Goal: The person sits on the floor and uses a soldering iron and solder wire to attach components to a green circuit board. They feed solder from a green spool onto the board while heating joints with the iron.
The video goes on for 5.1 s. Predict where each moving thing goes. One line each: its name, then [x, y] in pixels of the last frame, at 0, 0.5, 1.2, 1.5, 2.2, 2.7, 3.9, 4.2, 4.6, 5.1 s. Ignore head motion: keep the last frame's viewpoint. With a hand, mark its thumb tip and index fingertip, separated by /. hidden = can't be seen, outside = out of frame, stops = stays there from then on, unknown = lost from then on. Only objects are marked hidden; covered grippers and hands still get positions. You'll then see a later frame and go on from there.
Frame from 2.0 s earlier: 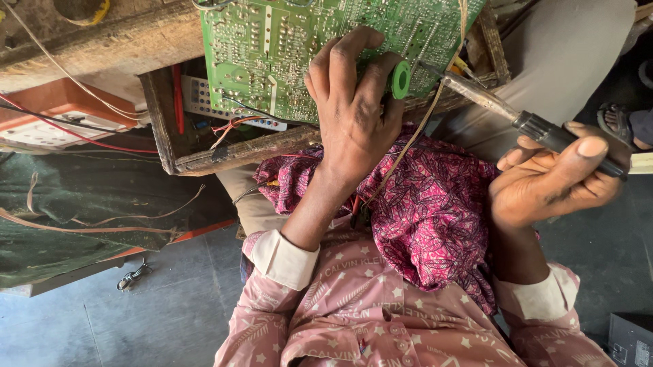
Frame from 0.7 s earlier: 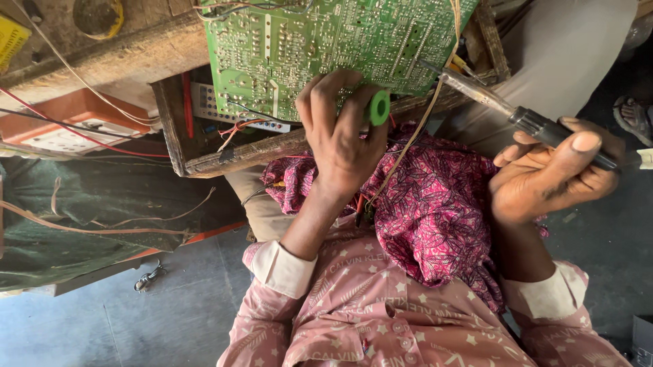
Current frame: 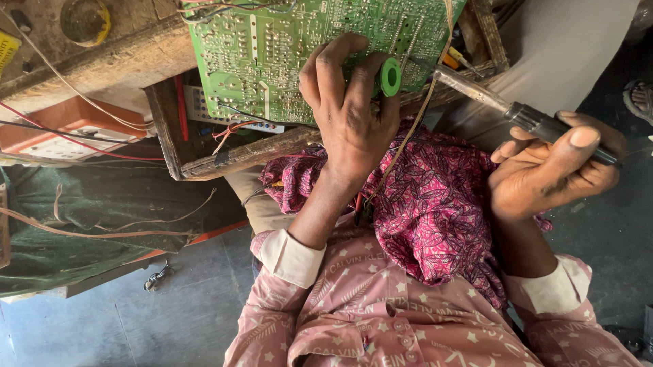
green solder wire spool: [389, 77] [390, 79] [388, 83] [388, 83] [390, 86] [390, 84] [391, 85] [389, 86] [391, 87] [388, 96]
left hand: [385, 86]/[383, 54] [386, 85]/[385, 55] [386, 89]/[383, 61] [387, 90]/[384, 62] [388, 91]/[385, 63] [388, 89]/[385, 62] [389, 90]/[385, 64] [387, 91]/[385, 65] [388, 92]/[387, 65] [386, 96]/[384, 75]

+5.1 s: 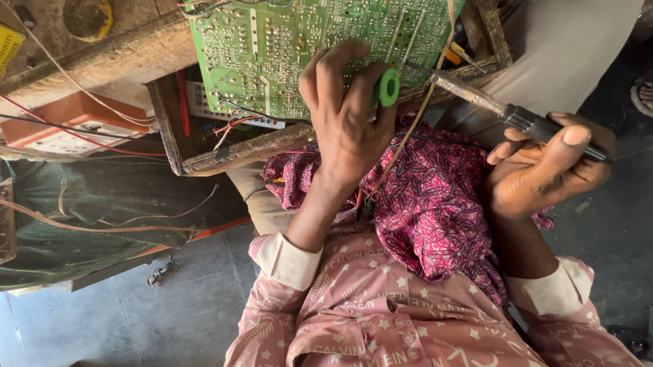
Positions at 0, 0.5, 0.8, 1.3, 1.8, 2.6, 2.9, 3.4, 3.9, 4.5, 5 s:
soldering iron with black handle: [509, 114] [506, 115] [506, 115] [506, 113] [589, 94] outside outside outside [530, 111] [514, 106] [511, 107]
green solder wire spool: [387, 88] [361, 118] [360, 119] [361, 118] [375, 133] [371, 125] [371, 126] [357, 124] [363, 105] [377, 86] [380, 86]
left hand: [385, 88]/[383, 66] [362, 118]/[358, 96] [363, 118]/[360, 98] [364, 112]/[360, 99] [384, 123]/[376, 108] [381, 135]/[369, 97] [382, 132]/[370, 104] [363, 125]/[359, 100] [362, 111]/[354, 83] [376, 101]/[370, 64] [379, 100]/[371, 65]
right hand: [577, 139]/[555, 125] [572, 139]/[550, 126] [575, 141]/[555, 127] [573, 139]/[547, 126] outside/[623, 128] outside outside outside [608, 129]/[580, 121] [589, 125]/[573, 117] [581, 123]/[556, 116]

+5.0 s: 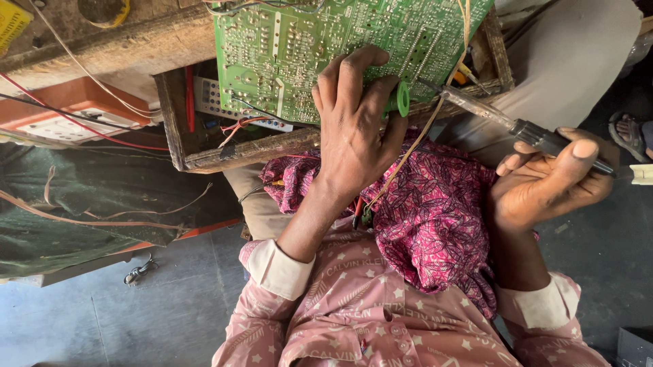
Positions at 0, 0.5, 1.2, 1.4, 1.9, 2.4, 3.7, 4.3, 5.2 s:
green solder wire spool: [400, 99] [395, 101] [391, 103] [391, 103] [391, 103] [392, 103] [391, 106] [394, 150] [394, 148]
left hand: [397, 113]/[394, 78] [391, 114]/[389, 78] [389, 117]/[387, 81] [389, 116]/[386, 80] [388, 115]/[386, 79] [389, 116]/[387, 81] [389, 115]/[387, 84] [396, 152]/[393, 129] [396, 150]/[395, 129]
right hand: [587, 149]/[561, 140] [590, 150]/[564, 141] [587, 152]/[561, 144] [586, 152]/[562, 142] [586, 148]/[555, 141] [578, 149]/[546, 144] [578, 150]/[546, 145] [589, 150]/[555, 145] [582, 151]/[549, 145]

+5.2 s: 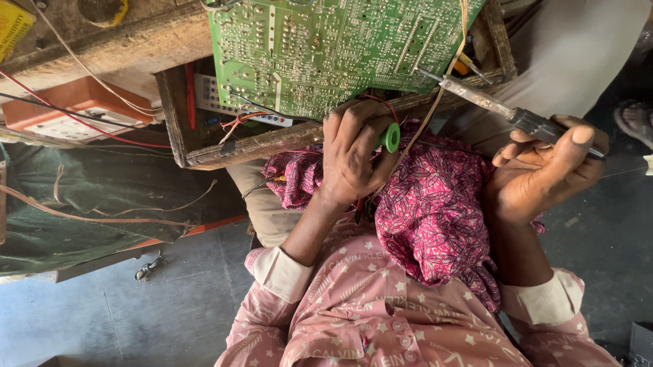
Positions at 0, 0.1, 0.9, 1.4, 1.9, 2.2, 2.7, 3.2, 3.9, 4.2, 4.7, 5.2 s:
soldering iron with black handle: [518, 117] [518, 119] [514, 121] [513, 122] [515, 125] [514, 120] [511, 122] [512, 123] outside [637, 21] outside [531, 116]
green solder wire spool: [391, 138] [389, 138] [390, 140] [391, 139] [390, 139] [389, 139] [389, 138] [388, 139] [381, 146] [386, 138] [383, 134] [381, 114]
left hand: [393, 141]/[390, 119] [392, 141]/[389, 119] [391, 143]/[388, 120] [393, 143]/[390, 121] [390, 143]/[389, 120] [391, 143]/[387, 120] [390, 141]/[388, 120] [389, 143]/[387, 119] [390, 143]/[381, 118] [391, 141]/[384, 115] [385, 139]/[381, 110] [378, 120]/[373, 92]
right hand: [582, 137]/[549, 132] [583, 136]/[548, 132] [583, 136]/[548, 131] [581, 138]/[550, 134] [581, 143]/[550, 136] [578, 137]/[543, 134] [579, 138]/[548, 133] [582, 140]/[548, 138] outside outside/[649, 69] outside [599, 133]/[558, 129]

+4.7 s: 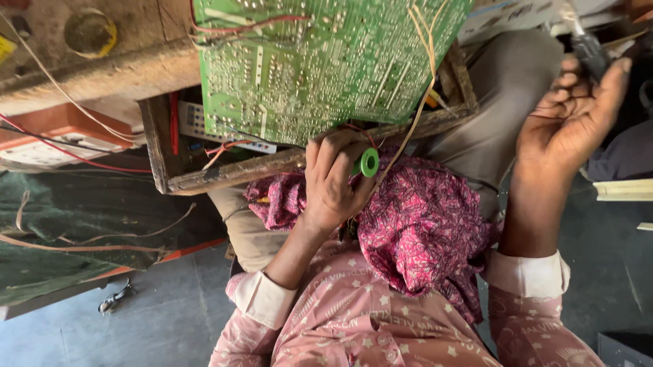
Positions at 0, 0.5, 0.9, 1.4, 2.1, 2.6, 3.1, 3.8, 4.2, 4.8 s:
soldering iron with black handle: [580, 38] [493, 145] [478, 142] [475, 144] [475, 146] [484, 143] stops
green solder wire spool: [367, 162] [365, 144] [370, 132] [372, 133] [355, 147] [359, 146] [373, 130] [374, 128] [372, 130] [370, 131]
left hand: [369, 166]/[365, 141] [362, 149]/[358, 126] [365, 143]/[364, 115] [368, 143]/[364, 117] [355, 150]/[351, 128] [358, 150]/[354, 127] [366, 138]/[369, 111] [368, 137]/[367, 111] [364, 140]/[365, 113] [365, 141]/[365, 114]
right hand: [622, 72]/[591, 73] [549, 161]/[516, 157] [537, 155]/[506, 147] [534, 156]/[502, 148] [532, 161]/[502, 151] [544, 160]/[512, 148] [537, 156]/[512, 146] stops

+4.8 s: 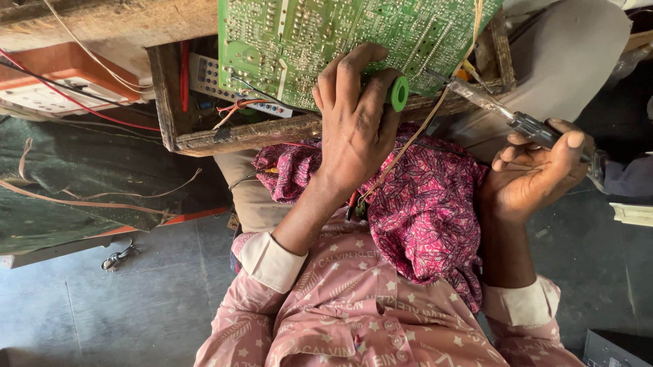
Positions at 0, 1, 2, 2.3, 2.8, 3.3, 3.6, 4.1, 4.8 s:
soldering iron with black handle: [517, 120] [536, 127] [531, 137] [530, 137] [529, 139] [527, 138] [529, 138] [531, 138] [542, 117]
green solder wire spool: [398, 94] [331, 207] [309, 213] stops
left hand: [390, 107]/[396, 72] [343, 201]/[340, 187] [319, 210]/[316, 200] stops
right hand: [580, 141]/[549, 129] [606, 151]/[569, 140] [598, 161]/[558, 156] [596, 161]/[556, 156] [596, 162]/[557, 158] [594, 160]/[551, 156] [594, 161]/[558, 156] [594, 161]/[559, 157] [610, 143]/[568, 138]

